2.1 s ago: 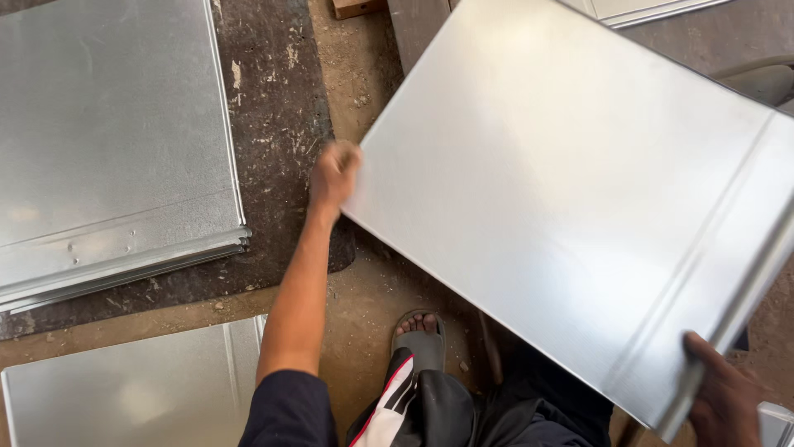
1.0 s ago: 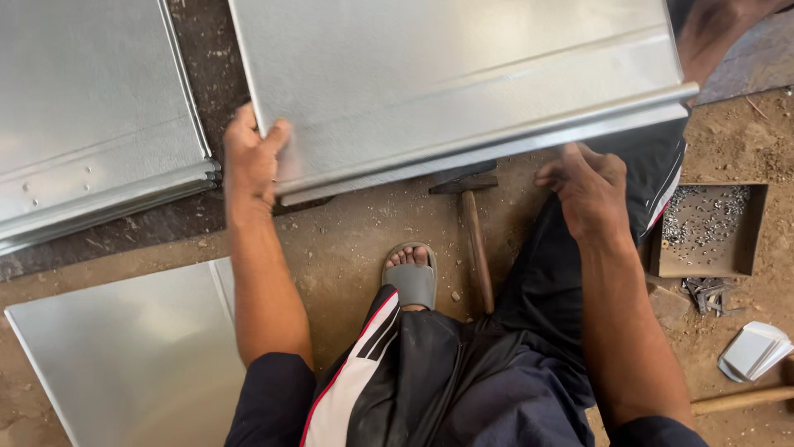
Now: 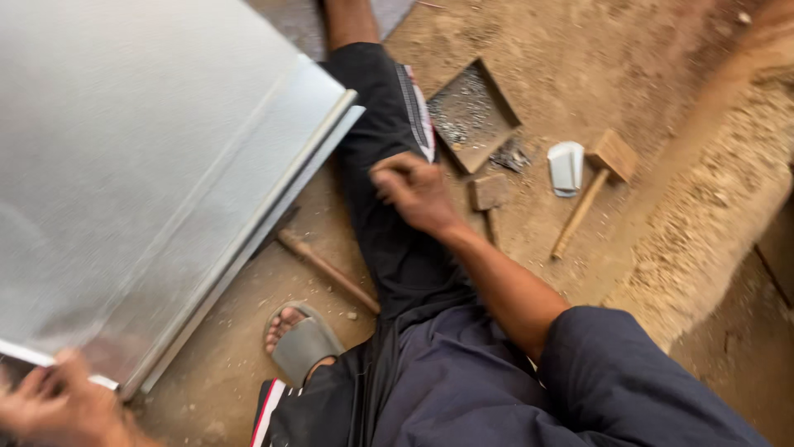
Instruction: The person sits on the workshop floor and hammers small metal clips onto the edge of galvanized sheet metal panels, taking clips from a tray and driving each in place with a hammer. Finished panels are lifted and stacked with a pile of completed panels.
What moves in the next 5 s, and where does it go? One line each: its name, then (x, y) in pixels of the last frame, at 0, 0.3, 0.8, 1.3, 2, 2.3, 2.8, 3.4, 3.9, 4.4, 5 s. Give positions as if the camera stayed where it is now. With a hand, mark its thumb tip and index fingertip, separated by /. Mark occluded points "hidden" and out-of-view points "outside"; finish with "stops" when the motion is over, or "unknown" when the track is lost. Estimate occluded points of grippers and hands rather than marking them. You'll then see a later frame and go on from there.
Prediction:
large galvanized sheet panel with rolled edge: (130, 168) (100, 174) stops
nested stack of small metal clips: (566, 168) (566, 168) (565, 159) (527, 187) (463, 223) (456, 223) (457, 220) (453, 229) stops
single folded metal clip: hidden hidden hidden hidden hidden hidden hidden (427, 125) (203, 241) (204, 225) (204, 225)
left hand: (70, 359)/(40, 364) (117, 305)/(113, 304) (243, 251)/(227, 243) (232, 261)/(217, 252) (241, 269)/(231, 261) (242, 266)/(234, 258) (238, 267)/(233, 259) (156, 271)/(144, 261) (202, 237)/(196, 232) (156, 273)/(111, 270) (186, 264)/(76, 277)
right hand: (384, 170)/(381, 169) (558, 175)/(565, 165) (562, 171)/(573, 166) (529, 198)/(535, 196) (482, 228)/(486, 216) (462, 243)/(466, 231) (457, 245)/(459, 237) (449, 132)/(442, 125) (218, 217)/(210, 219) (251, 182)/(280, 171) (255, 184)/(294, 136)

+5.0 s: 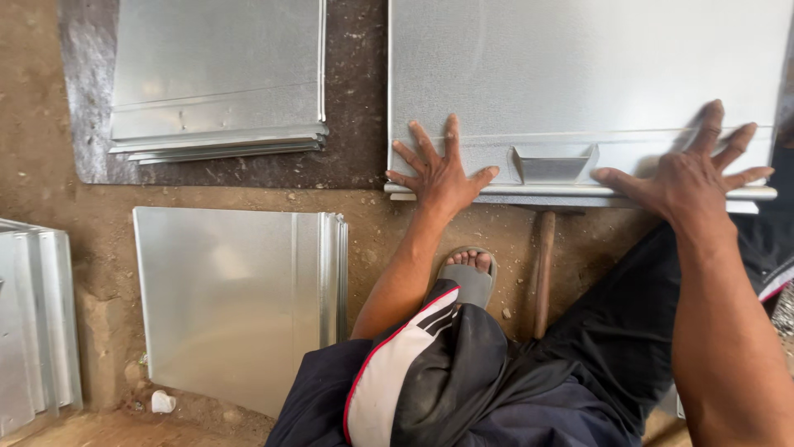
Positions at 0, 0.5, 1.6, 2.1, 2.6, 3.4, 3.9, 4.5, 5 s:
large galvanized sheet panel with rolled edge: (583, 62) (583, 62) (583, 62) (583, 62) (583, 62) (597, 100) (582, 100) (574, 100) (574, 100)
single folded metal clip: (553, 165) (553, 165) (553, 165) (553, 165) (553, 165) (589, 161) (573, 174) stops
steel hammer with wooden handle: (545, 255) (545, 255) (545, 255) (545, 255) (545, 255) (545, 255) (545, 255) (574, 272) (623, 251)
left hand: (495, 173)/(449, 116) (511, 180)/(454, 109) (541, 197)/(544, 176) (548, 195)/(551, 169) (550, 178)/(577, 150) (542, 189)/(587, 137) (532, 192)/(570, 157) (579, 211)/(572, 156) (576, 211)/(574, 155)
right hand: (595, 177)/(662, 177) (596, 181)/(647, 187) outside outside (612, 243)/(615, 236) (593, 200)/(606, 192) (594, 209)/(601, 223) (558, 280)/(560, 306) (613, 270)/(597, 307)

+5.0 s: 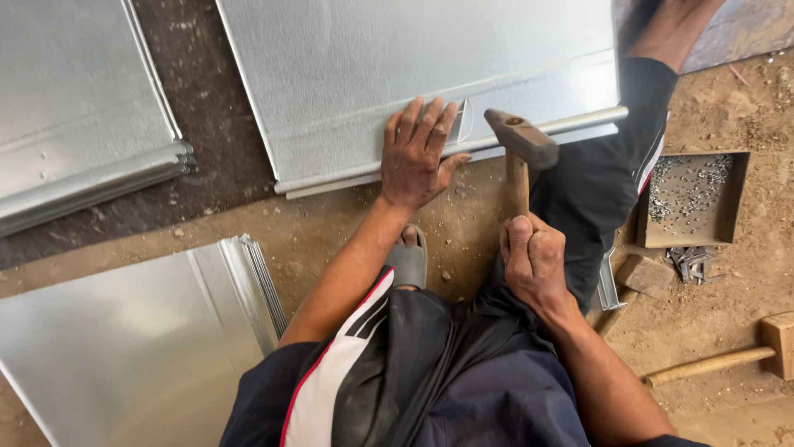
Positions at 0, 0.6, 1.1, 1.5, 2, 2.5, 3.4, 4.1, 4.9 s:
steel hammer with wooden handle: (517, 186) (531, 210) (505, 180) (533, 191) (494, 172) (560, 240) (501, 183) (516, 164) (522, 198)
right hand: (514, 207)/(511, 243) (504, 217)/(502, 231) (504, 204)/(493, 244) (503, 211)/(493, 224) (488, 204)/(487, 227) (505, 214)/(494, 240) (494, 201)/(493, 233) (519, 178)/(504, 214) (509, 211)/(514, 239)

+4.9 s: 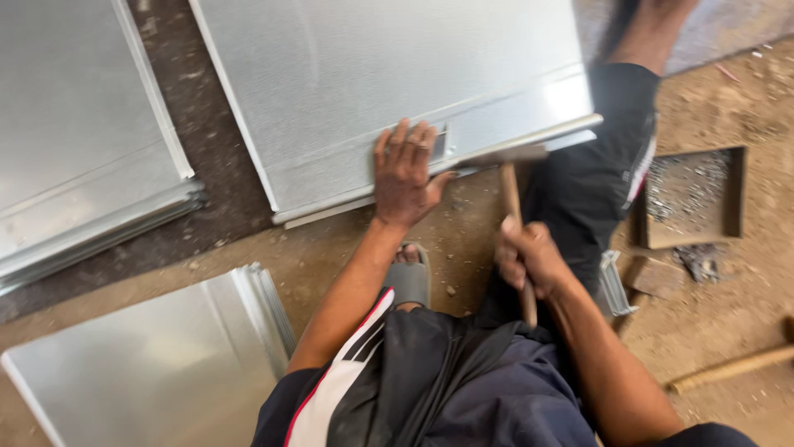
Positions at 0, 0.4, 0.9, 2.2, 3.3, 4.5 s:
large galvanized sheet panel with rolled edge: (399, 72) (399, 72) (399, 72) (402, 60) (375, 75) (375, 75)
steel hammer with wooden handle: (512, 209) (485, 235) (485, 235) (485, 235) (515, 206) (496, 172)
left hand: (456, 178)/(432, 129) (457, 182)/(441, 133) (458, 179)/(440, 128) (427, 163)/(440, 120) (431, 169)/(441, 132) (468, 179)/(440, 137)
right hand: (502, 222)/(509, 249) (610, 189)/(618, 177) (664, 185)/(660, 188) (474, 196)/(474, 193) (505, 242)/(517, 256) (501, 207)/(497, 241)

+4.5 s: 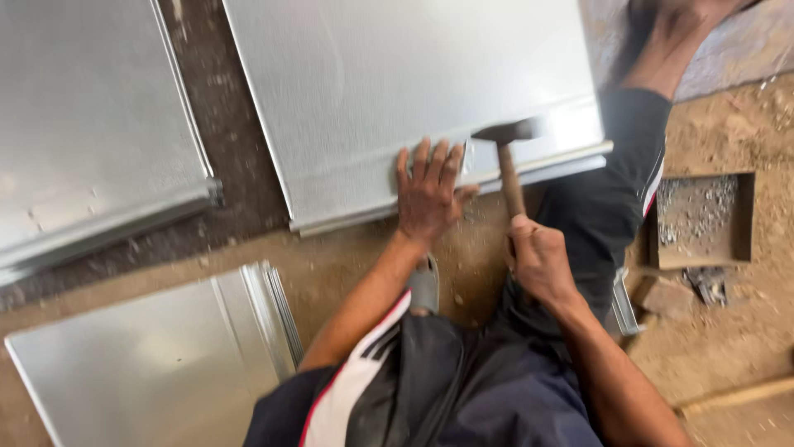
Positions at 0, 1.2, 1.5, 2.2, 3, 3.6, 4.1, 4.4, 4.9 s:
large galvanized sheet panel with rolled edge: (419, 81) (419, 81) (419, 81) (419, 81) (419, 81) (419, 81) (419, 81) (442, 33) (455, 69)
single folded metal clip: (466, 158) (466, 158) (466, 158) (466, 158) (466, 158) (466, 158) (466, 158) (474, 145) (479, 134)
steel hammer with wooden handle: (511, 184) (501, 194) (519, 192) (496, 186) (476, 252) stops
left hand: (481, 191)/(457, 149) (483, 191)/(459, 146) (481, 194)/(458, 149) (478, 185)/(456, 143) (478, 184)/(460, 124) (366, 129)/(381, 140) (408, 192)/(416, 177) (434, 195)/(432, 174) (441, 203)/(425, 182)
right hand: (514, 219)/(509, 252) (508, 222)/(507, 250) (533, 223)/(519, 253) (510, 206)/(513, 238) (645, 181)/(661, 176) (651, 195)/(661, 193) unknown

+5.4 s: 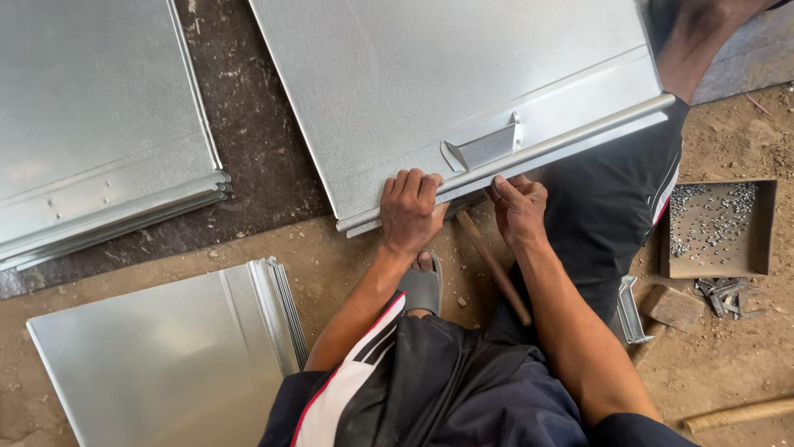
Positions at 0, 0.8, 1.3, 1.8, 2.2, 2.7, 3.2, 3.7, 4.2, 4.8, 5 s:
large galvanized sheet panel with rolled edge: (465, 68) (447, 78) stops
steel hammer with wooden handle: (485, 253) (498, 220) (484, 209) (506, 232) (508, 200) (497, 220) (507, 204) (495, 205) (507, 203) (493, 245) (493, 245)
left hand: (448, 198)/(438, 180) (486, 144)/(483, 136) (487, 144)/(484, 136) (484, 148)/(484, 139) (482, 144)/(479, 133) (484, 157)/(478, 146) (482, 143)/(474, 128) (483, 146)/(478, 130) (482, 146)/(479, 130) (477, 151)/(471, 148) (474, 151)/(466, 148)
right hand: (496, 177)/(494, 167) (514, 262)/(528, 282) (509, 241)/(516, 265) (510, 244)/(515, 261) (527, 245)/(515, 268) (501, 247)/(503, 261) (512, 232)/(503, 267) (502, 236)/(508, 258) (519, 241)/(521, 274) (701, 206)/(712, 200) (688, 198)/(708, 188)

